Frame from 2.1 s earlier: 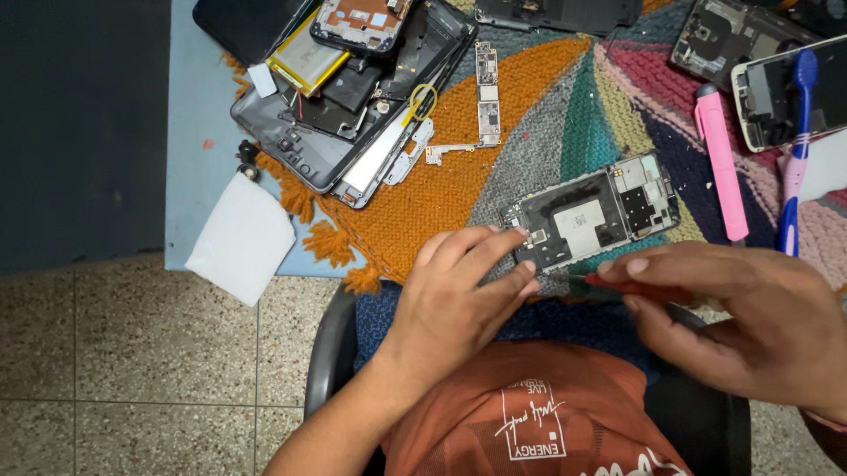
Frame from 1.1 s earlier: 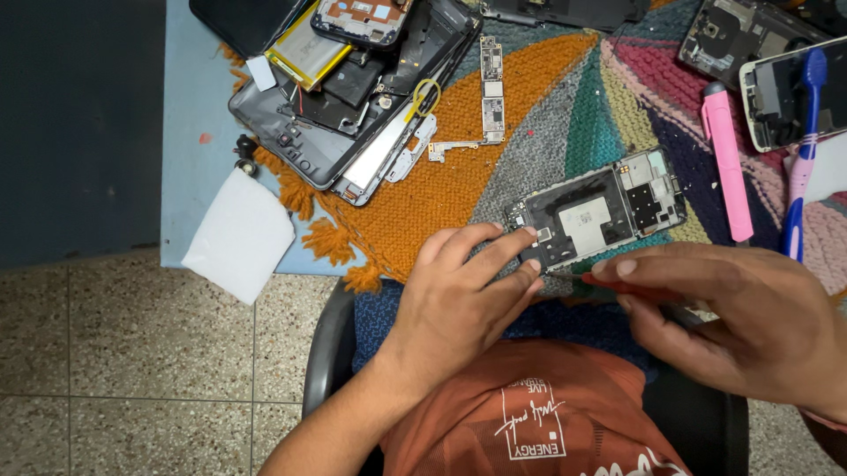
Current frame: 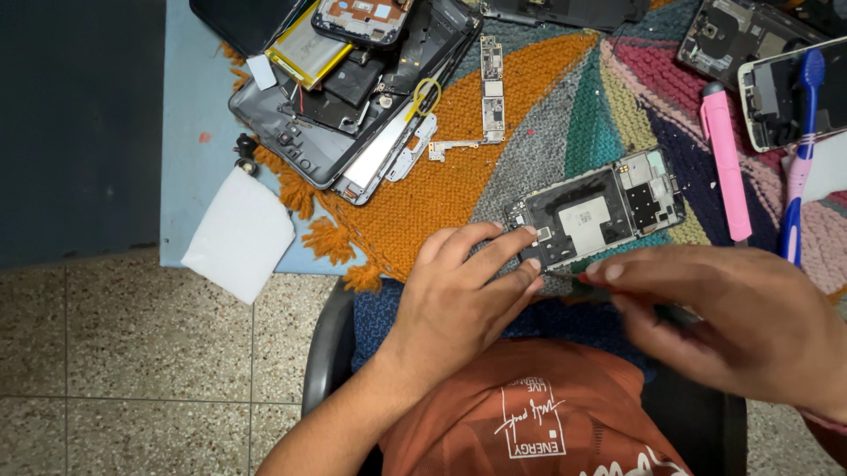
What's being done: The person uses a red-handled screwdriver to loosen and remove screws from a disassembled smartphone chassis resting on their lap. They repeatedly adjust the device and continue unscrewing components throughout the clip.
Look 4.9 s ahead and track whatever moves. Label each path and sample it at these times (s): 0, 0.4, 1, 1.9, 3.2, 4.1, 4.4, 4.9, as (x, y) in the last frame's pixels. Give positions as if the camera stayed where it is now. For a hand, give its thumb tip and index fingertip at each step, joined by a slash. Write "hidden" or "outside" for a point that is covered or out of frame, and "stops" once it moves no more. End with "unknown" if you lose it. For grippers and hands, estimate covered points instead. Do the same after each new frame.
red-handled screwdriver: (622, 286) (610, 283) (592, 279) (578, 282) (580, 282) (576, 282) (574, 281) (581, 277)
right hand: (629, 317)/(623, 270) (628, 360)/(602, 322) (624, 320)/(603, 286) (601, 331)/(586, 294) (598, 331)/(588, 300) (613, 339)/(582, 303) (621, 331)/(576, 289) (592, 317)/(597, 285)

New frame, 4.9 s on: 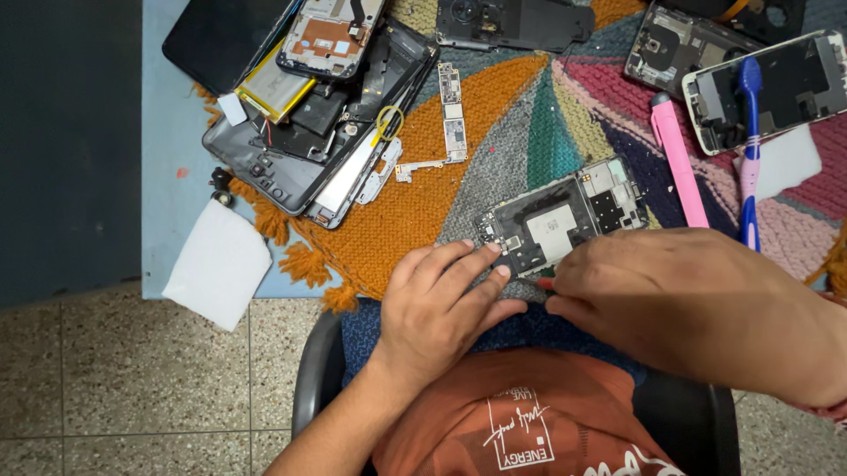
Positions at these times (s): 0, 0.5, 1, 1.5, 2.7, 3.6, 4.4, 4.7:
open smartphone chassis with white label: (564, 221) (558, 223) (528, 184) (521, 182) (518, 185) (555, 234) (562, 237) (557, 230)
red-handled screwdriver: (551, 284) (635, 281) (589, 222) (609, 241) (549, 274) (672, 337) (703, 352) (675, 344)
left hand: (518, 308)/(503, 272) (519, 309)/(501, 278) (519, 297)/(512, 276) (523, 298)/(522, 264) (520, 300)/(523, 253) (579, 319)/(573, 288) (594, 315)/(587, 287) (573, 307)/(587, 296)
right hand: (563, 323)/(565, 291) (623, 286)/(618, 207) (580, 238)/(578, 154) (602, 259)/(619, 186) (554, 302)/(540, 253) (600, 309)/(614, 268) (648, 332)/(620, 279) (658, 335)/(615, 290)

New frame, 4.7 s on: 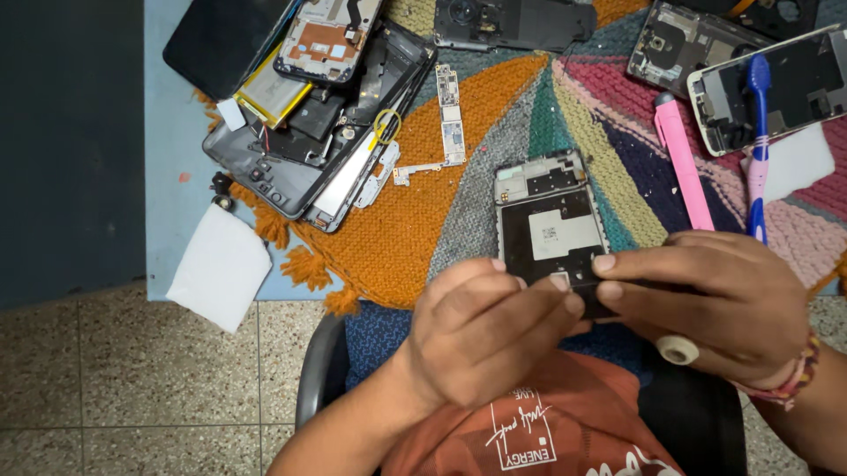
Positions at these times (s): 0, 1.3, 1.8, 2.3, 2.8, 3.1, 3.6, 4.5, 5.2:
open smartphone chassis with white label: (555, 231) (509, 192) stops
red-handled screwdriver: (675, 348) (684, 238) (663, 232) (661, 232) (654, 226) (596, 234) (601, 231) (635, 228) (641, 223)
left hand: (570, 310)/(582, 298) (560, 307)/(560, 262) (559, 312)/(566, 247) (558, 311)/(566, 248) (552, 306)/(566, 249) (552, 306)/(566, 251) (548, 304)/(562, 254) (546, 300)/(562, 253) (546, 294)/(563, 252)
right hand: (657, 338)/(615, 293) (681, 251)/(690, 218) (649, 240)/(666, 213) (647, 240)/(663, 218) (638, 246)/(653, 196) (637, 274)/(614, 247) (624, 263)/(614, 215) (627, 263)/(615, 202) (646, 253)/(616, 194)

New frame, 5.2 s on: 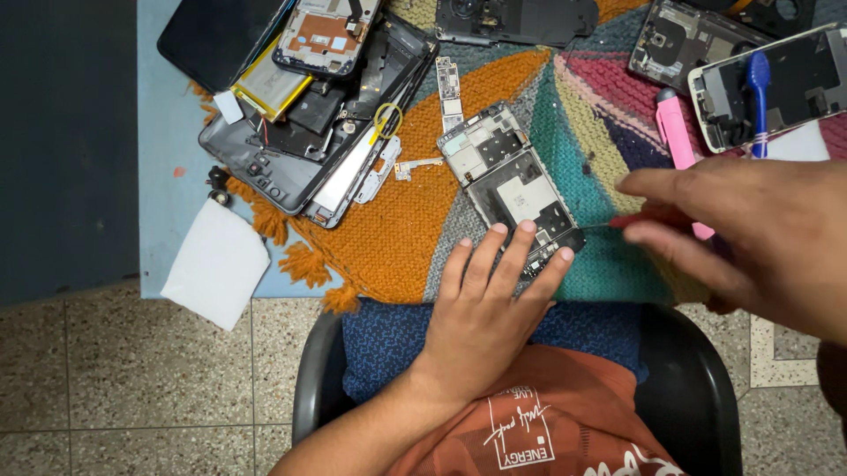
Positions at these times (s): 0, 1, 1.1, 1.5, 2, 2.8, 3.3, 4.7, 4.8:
red-handled screwdriver: (642, 221) (608, 220) (598, 226) (587, 235) (629, 242) (588, 251) stops
left hand: (548, 291)/(566, 250) (564, 311)/(547, 256) (553, 293)/(538, 245) (549, 282)/(540, 241) (532, 294)/(532, 261) (533, 300)/(539, 267) stops
right hand: (647, 250)/(618, 191) (637, 250)/(630, 211) (622, 256)/(615, 219) (614, 266)/(611, 233) (658, 272)/(646, 234) (621, 280)/(607, 246) (618, 282)/(601, 246) (626, 290)/(601, 258) (625, 297)/(595, 268)

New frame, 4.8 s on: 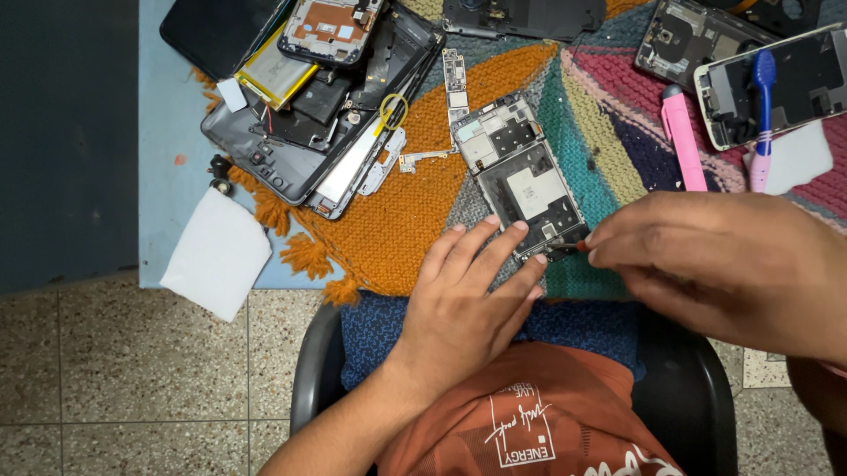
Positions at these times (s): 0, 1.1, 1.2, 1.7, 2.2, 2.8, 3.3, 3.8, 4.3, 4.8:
red-handled screwdriver: (585, 246) (594, 243) (596, 244) (640, 236) (643, 233) (627, 237) (636, 235) (629, 237) (654, 231) (655, 235)
right hand: (628, 291)/(598, 261) (633, 281)/(614, 250) (635, 279)/(617, 249) (672, 273)/(663, 251) (670, 269)/(662, 246) (661, 277)/(641, 241) (649, 262)/(632, 215) (653, 263)/(638, 236) (649, 265)/(628, 205) (660, 264)/(630, 215)

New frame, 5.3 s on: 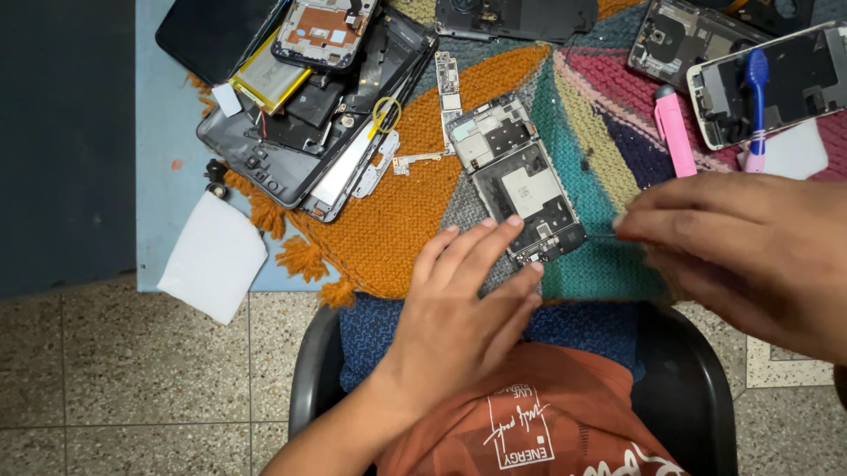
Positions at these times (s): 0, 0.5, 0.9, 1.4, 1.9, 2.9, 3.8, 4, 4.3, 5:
red-handled screwdriver: (622, 237) (650, 235) (651, 233) (653, 237) (634, 236) (658, 233) (678, 201) (609, 192) (574, 221) (556, 222)
left hand: (535, 306)/(537, 273) (596, 432)/(611, 421) (600, 431)/(616, 421) (577, 431)/(591, 411) (519, 297)/(520, 264) (525, 298)/(518, 251) stops
right hand: (652, 271)/(627, 219) (652, 263)/(632, 202) (659, 268)/(636, 215) (656, 277)/(630, 221) (655, 265)/(626, 217) (647, 274)/(634, 209) (664, 230)/(652, 136) (631, 233)/(603, 152) (584, 249)/(552, 182) (592, 254)/(542, 197)

